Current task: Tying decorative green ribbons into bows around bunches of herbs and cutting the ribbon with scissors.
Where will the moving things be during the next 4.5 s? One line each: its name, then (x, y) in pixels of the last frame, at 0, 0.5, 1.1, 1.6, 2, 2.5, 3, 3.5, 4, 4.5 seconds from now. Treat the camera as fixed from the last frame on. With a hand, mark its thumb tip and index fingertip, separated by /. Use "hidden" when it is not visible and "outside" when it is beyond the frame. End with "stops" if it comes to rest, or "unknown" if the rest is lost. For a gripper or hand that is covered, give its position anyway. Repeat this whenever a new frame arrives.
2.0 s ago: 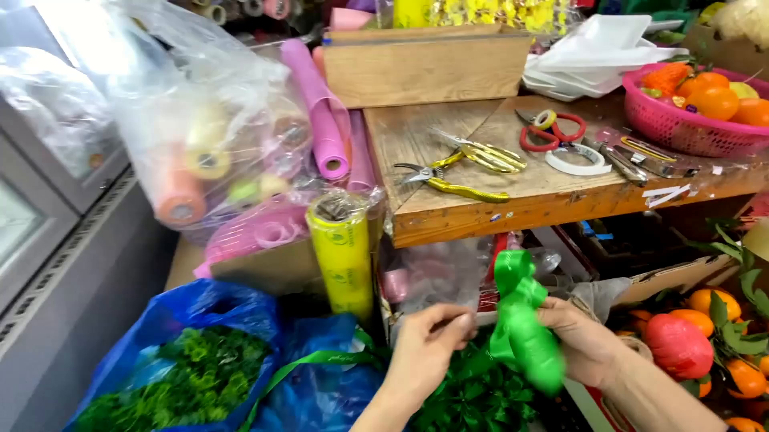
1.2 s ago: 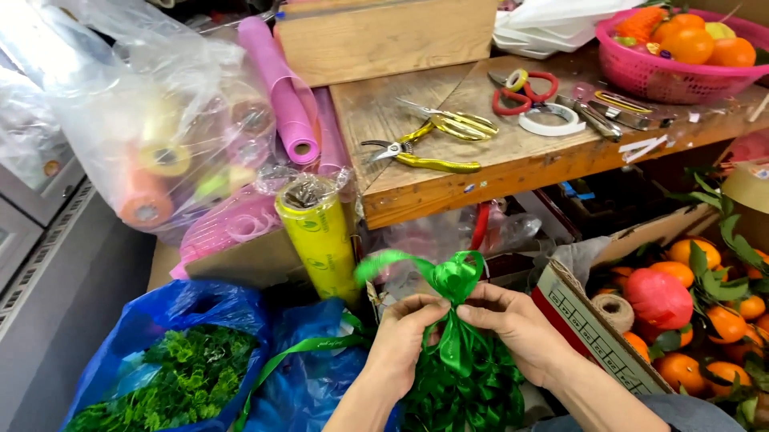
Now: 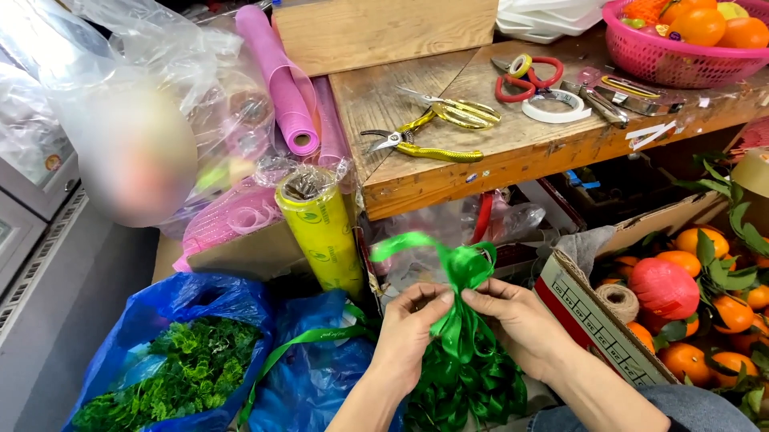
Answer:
green satin ribbon bow: (460, 295) (472, 285) (519, 250) (511, 279) (490, 285) (486, 286) (481, 292) (471, 291) (469, 287) (463, 294)
left hand: (452, 293)/(449, 297) (443, 287)/(439, 292) (450, 288)/(457, 291) (471, 291)/(475, 295) (472, 298)/(468, 291) (470, 296)/(466, 286) (459, 294)/(460, 287) (461, 293)/(456, 295) (469, 296)/(467, 292) (468, 304)/(460, 294)
right hand: (463, 293)/(464, 295) (478, 279)/(471, 278) (526, 246)/(502, 240) (513, 283)/(492, 259) (493, 296)/(485, 287) (479, 292)/(475, 284) (477, 303)/(472, 289) (473, 283)/(465, 262) (470, 285)/(468, 271) (463, 307)/(475, 277)

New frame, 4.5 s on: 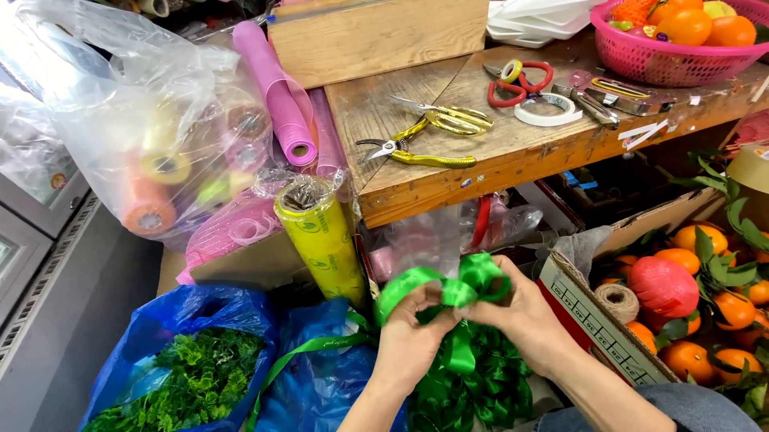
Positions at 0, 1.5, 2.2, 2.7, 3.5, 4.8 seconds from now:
green satin ribbon bow: (459, 298) (473, 303) (335, 269) (268, 270) (344, 258) (281, 258)
yellow-handled pruning shears: (407, 151) (407, 151) (407, 151) (407, 151) (407, 151) (400, 198)
left hand: (464, 308)/(456, 298) (466, 313)/(459, 317) (339, 273)/(329, 266) (270, 279)/(262, 278) (351, 264)/(343, 263) (283, 263)/(276, 264)
right hand: (458, 311)/(470, 280) (465, 301)/(470, 264) (423, 249)/(417, 233) (391, 303)/(390, 307) (364, 307)/(384, 319) (442, 205)/(387, 180)

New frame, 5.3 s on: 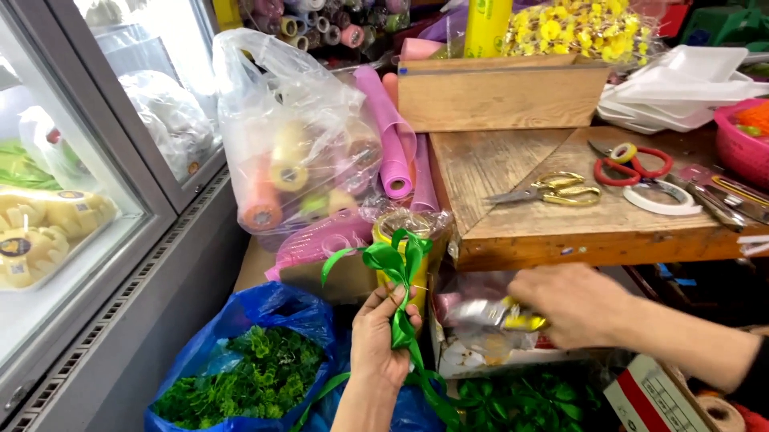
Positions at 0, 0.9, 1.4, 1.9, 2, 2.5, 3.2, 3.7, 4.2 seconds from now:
green satin ribbon bow: (401, 282) (466, 308) (504, 327) (508, 323) (507, 323) (520, 313) (531, 316) (525, 358) (525, 369)
yellow-handled pruning shears: (505, 314) (497, 203) stops
gold twist tie: (449, 317) (483, 316) (526, 328) (487, 321) (485, 318) (489, 336) (514, 334) (559, 333) (535, 353)
left hand: (405, 288)/(394, 289) (467, 311)/(458, 308) (504, 332)/(492, 329) (507, 327)/(492, 321) (505, 327)/(493, 320) (515, 340)/(513, 334) (521, 345)/(524, 343) (541, 358)/(536, 350) (525, 352)/(528, 355)
right hand: (558, 311)/(522, 309) (505, 336)/(495, 336) (539, 328)/(537, 338) (549, 330)/(537, 334) (547, 332)/(537, 336) (520, 356)/(510, 326) (533, 340)/(516, 332) (565, 324)/(563, 341) (544, 367)/(532, 346)

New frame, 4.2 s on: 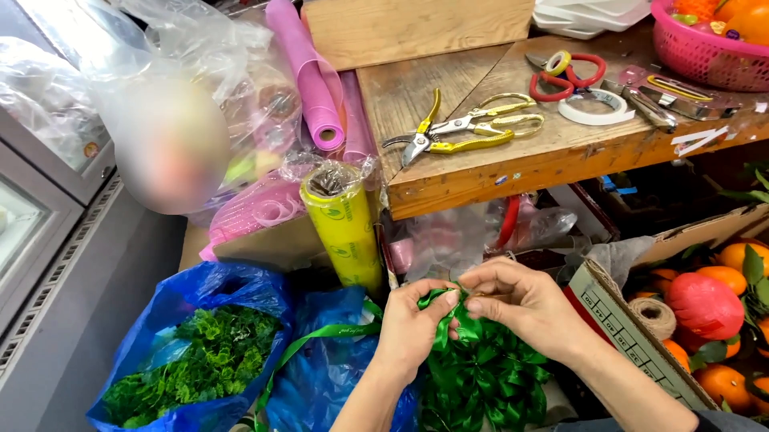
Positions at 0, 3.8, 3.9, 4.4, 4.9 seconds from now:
green satin ribbon bow: (458, 310) (459, 281) (478, 276) (480, 308) (485, 298)
gold twist tie: (466, 292) hidden hidden (485, 278) (483, 282)
left hand: (458, 293)/(462, 294) (483, 310)/(474, 288) (477, 296)/(475, 293) stops
right hand: (473, 305)/(462, 286) (491, 270)/(493, 275) (493, 264)/(492, 264) (479, 273)/(474, 280) (482, 277)/(479, 277)

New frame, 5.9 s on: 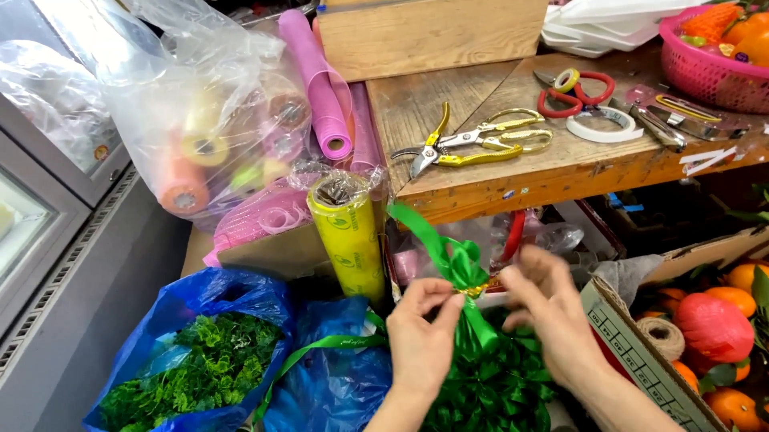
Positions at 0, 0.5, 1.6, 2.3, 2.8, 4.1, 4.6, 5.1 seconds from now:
green satin ribbon bow: (466, 288) (475, 310) (468, 306) (465, 305) (467, 312) (476, 306) (464, 311) (417, 292)
gold twist tie: (473, 290) (472, 306) (468, 300) (474, 294) (475, 315) (481, 305) (468, 309) (418, 291)
left hand: (462, 296)/(455, 291) (475, 316)/(470, 306) (469, 307)/(462, 295) (463, 307)/(460, 295) (466, 309)/(462, 299) (477, 314)/(471, 302) (467, 316)/(451, 308) (416, 301)/(403, 297)
right hand: (509, 273)/(520, 254) (477, 309)/(479, 312) (482, 308)/(477, 294) (492, 302)/(495, 271) (481, 311)/(476, 296) (497, 295)/(494, 296) (477, 323)/(469, 303) (492, 271)/(487, 271)

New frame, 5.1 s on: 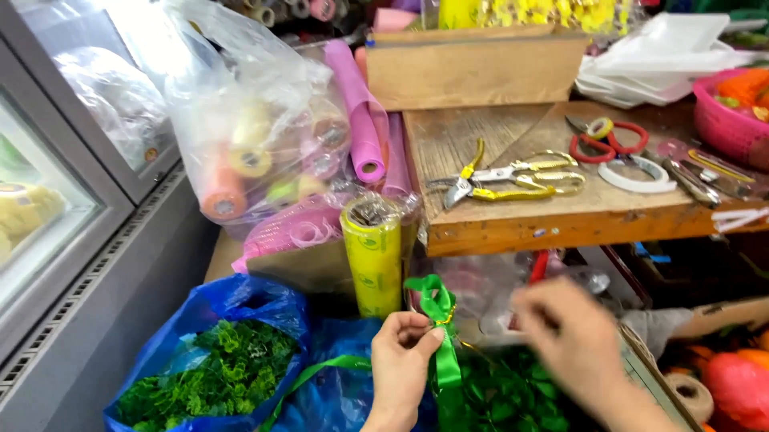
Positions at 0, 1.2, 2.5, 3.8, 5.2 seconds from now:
green satin ribbon bow: (442, 322) (495, 325) (470, 338) (491, 361) (420, 347)
gold twist tie: (443, 320) (503, 321) (476, 336) hidden hidden
left hand: (441, 331)/(428, 325) (476, 330)/(470, 326) (481, 338)/(463, 325) (502, 364)/(489, 340) (420, 334)/(419, 319)
right hand: (521, 309)/(517, 309) (506, 330)/(502, 310) (486, 345)/(489, 312) (498, 332)/(499, 340) (623, 206)/(624, 205)

